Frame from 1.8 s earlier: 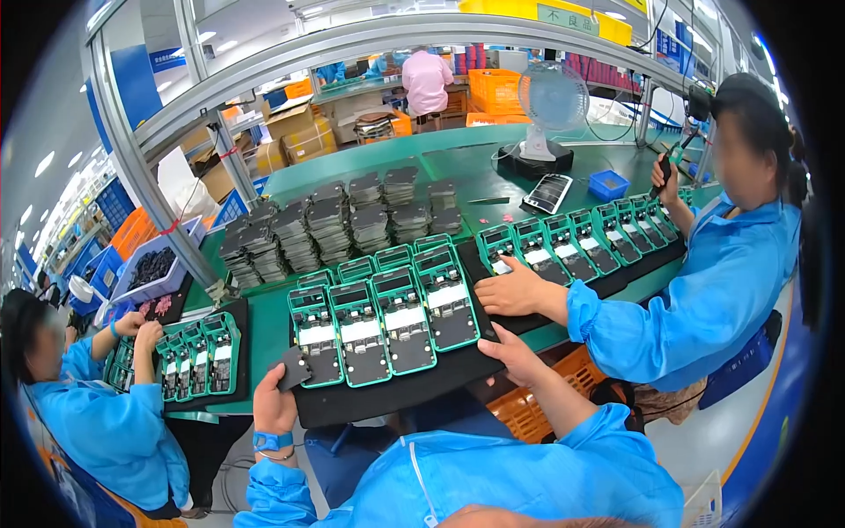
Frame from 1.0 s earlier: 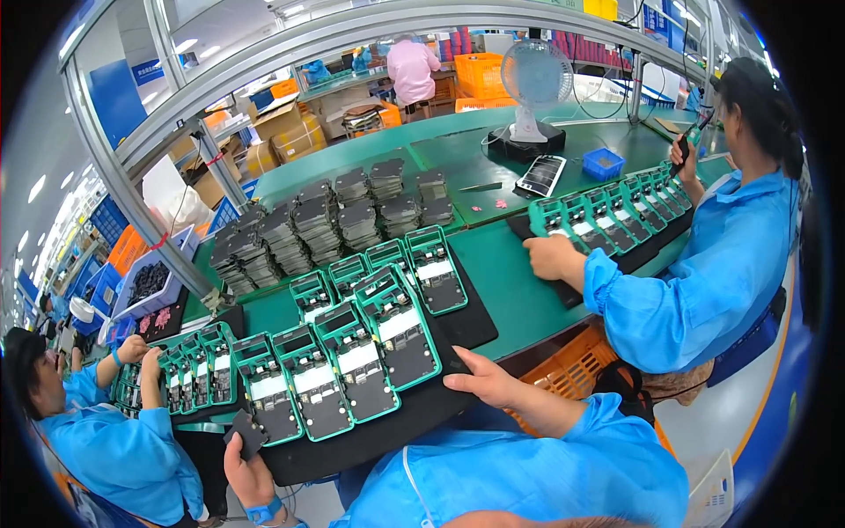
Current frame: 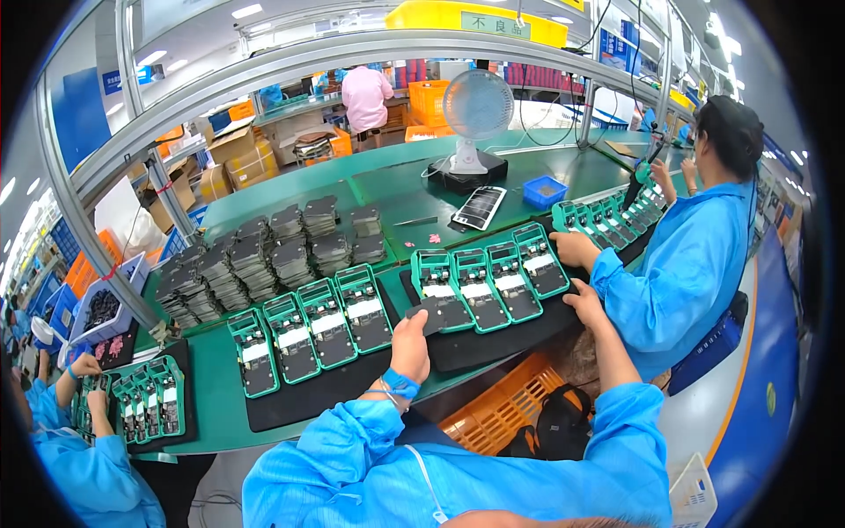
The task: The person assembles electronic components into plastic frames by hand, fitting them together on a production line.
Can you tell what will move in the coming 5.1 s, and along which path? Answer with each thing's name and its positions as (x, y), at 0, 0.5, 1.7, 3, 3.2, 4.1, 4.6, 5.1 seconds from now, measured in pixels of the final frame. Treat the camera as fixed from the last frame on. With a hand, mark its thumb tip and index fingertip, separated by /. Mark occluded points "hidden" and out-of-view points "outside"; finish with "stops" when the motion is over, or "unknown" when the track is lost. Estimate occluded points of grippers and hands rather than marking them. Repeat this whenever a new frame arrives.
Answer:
black tray of four green frames: (152, 400) (152, 400) (152, 400) (152, 400) (156, 402) (180, 402) (175, 403) (178, 397)
small bunch of dark gray plates: (425, 318) (378, 365) (260, 424) (363, 398) (359, 402) (365, 401) (388, 380) (387, 330)
left hand: (421, 311)/(430, 313) (372, 361)/(387, 352) (257, 430)/(258, 416) (201, 425)/(192, 438) (204, 430)/(197, 438) (256, 438)/(247, 439) (273, 440)/(252, 424) (271, 437)/(252, 424)
right hand: (563, 300)/(560, 285) (573, 298)/(582, 284) (342, 433)/(324, 421) (372, 416)/(362, 387) (368, 418)/(356, 390) (373, 421)/(367, 392) (393, 401)/(396, 370) (387, 346)/(402, 320)

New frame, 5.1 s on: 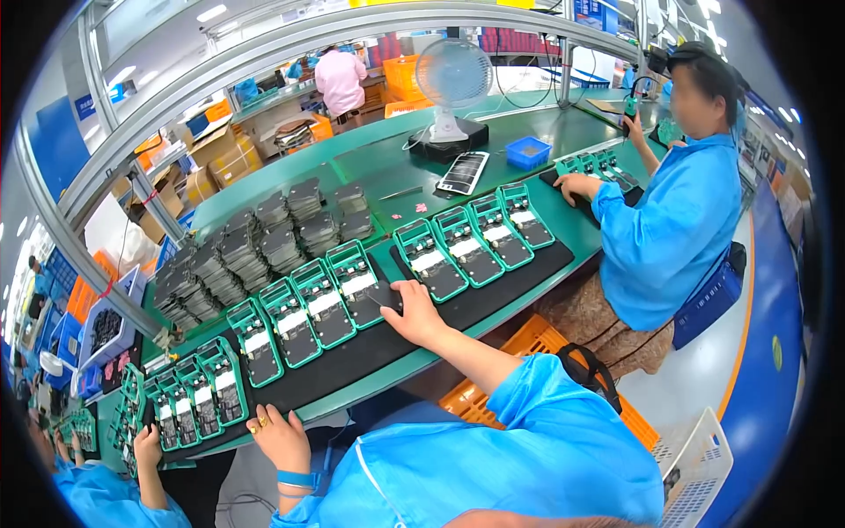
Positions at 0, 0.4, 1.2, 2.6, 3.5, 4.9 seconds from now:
black tray of four green frames: (317, 325) (317, 325) (319, 327) (379, 304) (379, 301) (365, 309)
black tray of four green frames: (195, 397) (201, 402) (201, 402) (201, 402) (201, 406) (250, 385)
small bunch of dark gray plates: (384, 296) (434, 271) (403, 291) (473, 292) (417, 334) (323, 229)
left hand: (291, 417)/(271, 409) (300, 417)/(275, 405) (305, 414)/(282, 408) (367, 380)/(333, 359) (269, 421)/(254, 426) (335, 419)/(324, 401)
right hand: (387, 311)/(397, 285) (428, 285)/(439, 263) (398, 302)/(414, 282) (468, 304)/(481, 278) (417, 344)/(419, 316) (332, 241)/(321, 220)

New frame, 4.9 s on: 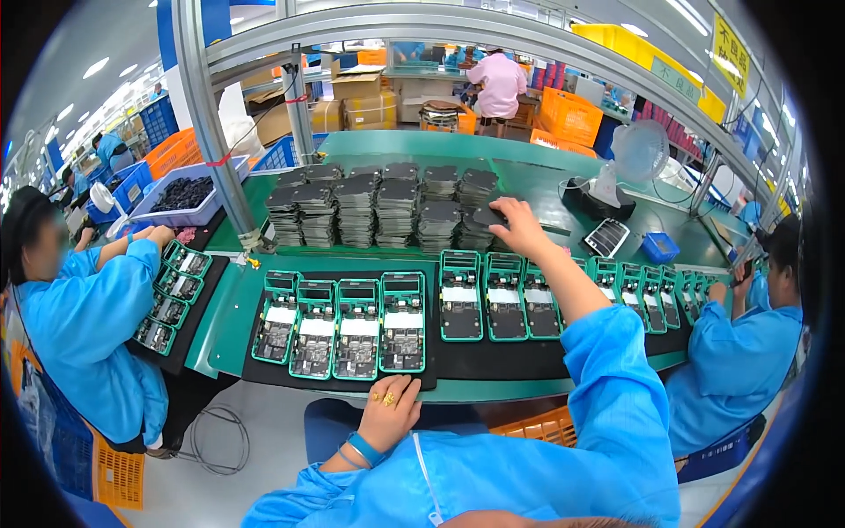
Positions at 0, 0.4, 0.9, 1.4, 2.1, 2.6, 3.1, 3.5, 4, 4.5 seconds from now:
small bunch of dark gray plates: (490, 216) (481, 221) (465, 248) (391, 408) (354, 407) (347, 400) (319, 414) (319, 405) (291, 408) (285, 406)
dark gray cover plate: hidden hidden hidden hidden hidden (360, 378) (355, 355) (348, 354) stops
dark gray cover plate: hidden hidden hidden hidden hidden hidden hidden (327, 391) (313, 357) (316, 360)
left hand: (416, 405)/(420, 383) (414, 409)/(420, 386) (412, 410)/(412, 387) (375, 408)/(400, 393) (344, 409)/(368, 394) (341, 404)/(354, 388) (309, 418)/(331, 399) (313, 405)/(328, 388) (281, 412)/(299, 394) (279, 408)/(290, 392)
right hand: (494, 232)/(492, 207) (484, 239)/(478, 208) (468, 272)/(463, 236) (414, 433)/(391, 407) (417, 376)/(402, 354) (382, 409)/(360, 381) (376, 384)/(358, 362) (353, 421)/(325, 394) (329, 379)/(314, 359) (335, 390)/(319, 361)

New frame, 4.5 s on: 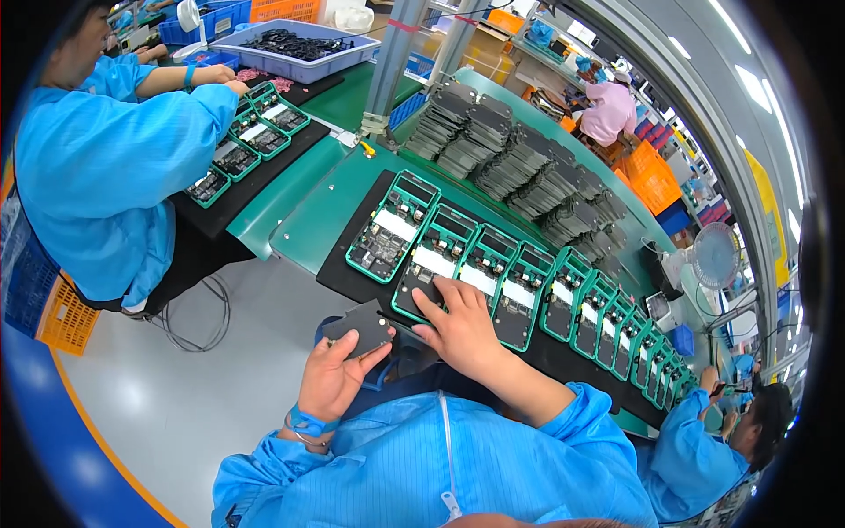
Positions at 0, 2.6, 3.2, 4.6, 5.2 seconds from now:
black tray of four green frames: (444, 268) (444, 268) (444, 268) (452, 275) (483, 292)
small bunch of dark gray plates: (358, 330) (332, 320) (303, 302) (302, 256) (337, 266)
dark gray cover plate: (419, 292) hidden (623, 380) stops
dark gray cover plate: hidden (374, 255) (605, 365) stops
left hand: (353, 331)/(367, 315) (325, 320)/(340, 307) (298, 303)/(312, 287) (302, 259)/(306, 248) (337, 265)/(340, 257)
right hand: (419, 330)/(418, 293) (371, 285)/(372, 252) (450, 366)/(453, 342) (496, 368)/(519, 340) (516, 371)/(542, 345)

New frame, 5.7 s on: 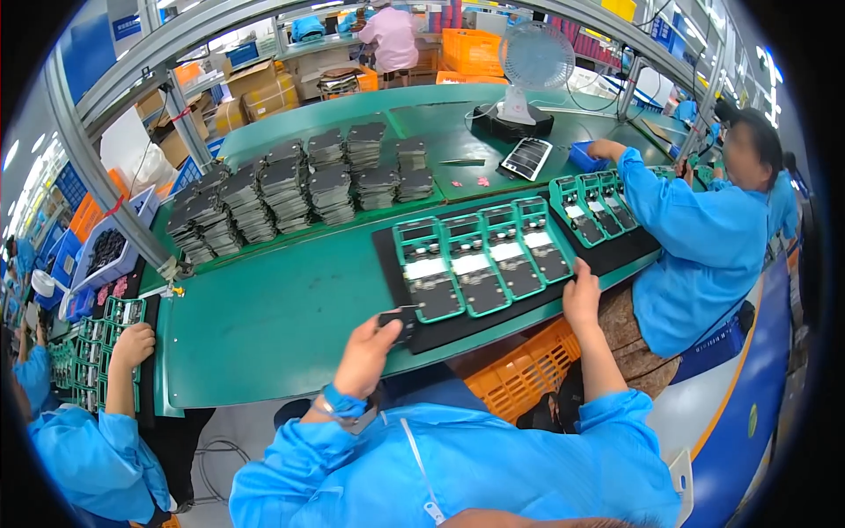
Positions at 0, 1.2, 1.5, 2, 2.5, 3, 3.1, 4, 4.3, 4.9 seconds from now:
black tray of four green frames: (127, 351) (127, 351) (127, 351) (202, 342) (275, 338) (303, 335) (303, 334) (305, 327) stops
small bunch of dark gray plates: (397, 323) (408, 342) (403, 349) (423, 281) (418, 167) (402, 181) (409, 178) (353, 401) (337, 398) (325, 396)
dark gray cover plate: hidden hidden hidden hidden hidden hidden hidden hidden (375, 343) (373, 320)
left hand: (396, 325)/(402, 309) (282, 393)/(256, 374) (282, 394)/(259, 373) (262, 390)/(258, 388) (367, 359)/(361, 365) (420, 379)/(404, 370) (414, 381)/(402, 374) (351, 406)/(371, 382) (332, 404)/(357, 378) (325, 403)/(339, 377)
right hand: (570, 286)/(576, 262) (407, 364)/(402, 320) (403, 365)/(397, 324) (423, 306)/(424, 256) (421, 188)/(417, 152) (410, 204)/(397, 171) (416, 199)/(406, 168) (389, 421)/(355, 392) (404, 360)/(381, 337) (397, 337)/(376, 322)

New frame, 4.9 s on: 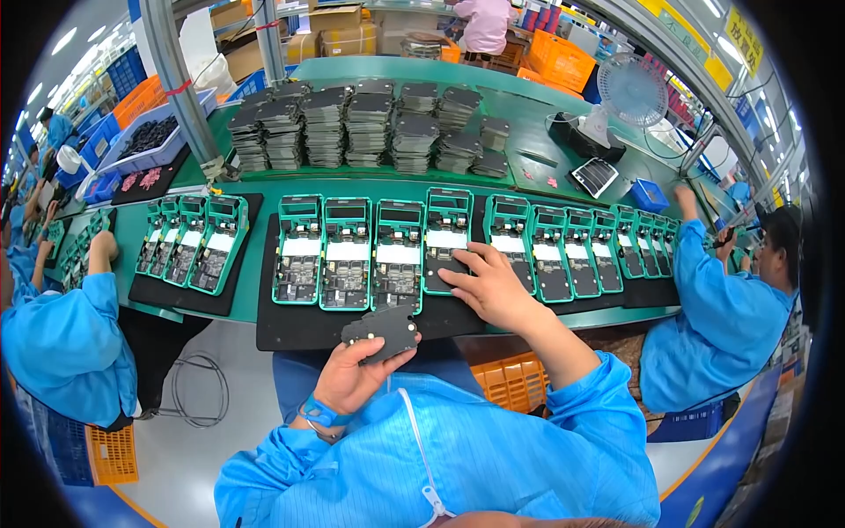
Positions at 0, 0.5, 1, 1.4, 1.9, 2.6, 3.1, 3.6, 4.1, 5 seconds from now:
small bunch of dark gray plates: (380, 334) (379, 339) (350, 345) (340, 348) (338, 347) (319, 344) (300, 346) (290, 350) (285, 365) (261, 337)
dark gray cover plate: hidden (406, 327) (395, 288) (394, 290) (395, 290) hidden hidden (401, 281) stops
dark gray cover plate: hidden hidden hidden hidden hidden (346, 292) (340, 287) hidden hidden (337, 277)
dark gray cover plate: hidden hidden hidden hidden hidden hidden hidden (296, 300) (284, 282) (289, 268)
left hand: (381, 341)/(398, 319) (380, 343)/(392, 323) (345, 350)/(367, 327) (338, 357)/(351, 330) (339, 354)/(350, 329) (316, 344)/(334, 325) (300, 352)/(311, 327) (288, 352)/(304, 330) (278, 368)/(290, 349) (257, 339)/(270, 317)
right hand: (458, 296)/(444, 276) (427, 343)/(414, 310) (416, 311)/(398, 289) (415, 313)/(397, 293) (411, 325)/(398, 297) (371, 316)/(355, 291) (363, 321)/(347, 292) (335, 315)/(316, 290) (319, 306)/(304, 280) (435, 348)/(411, 349)

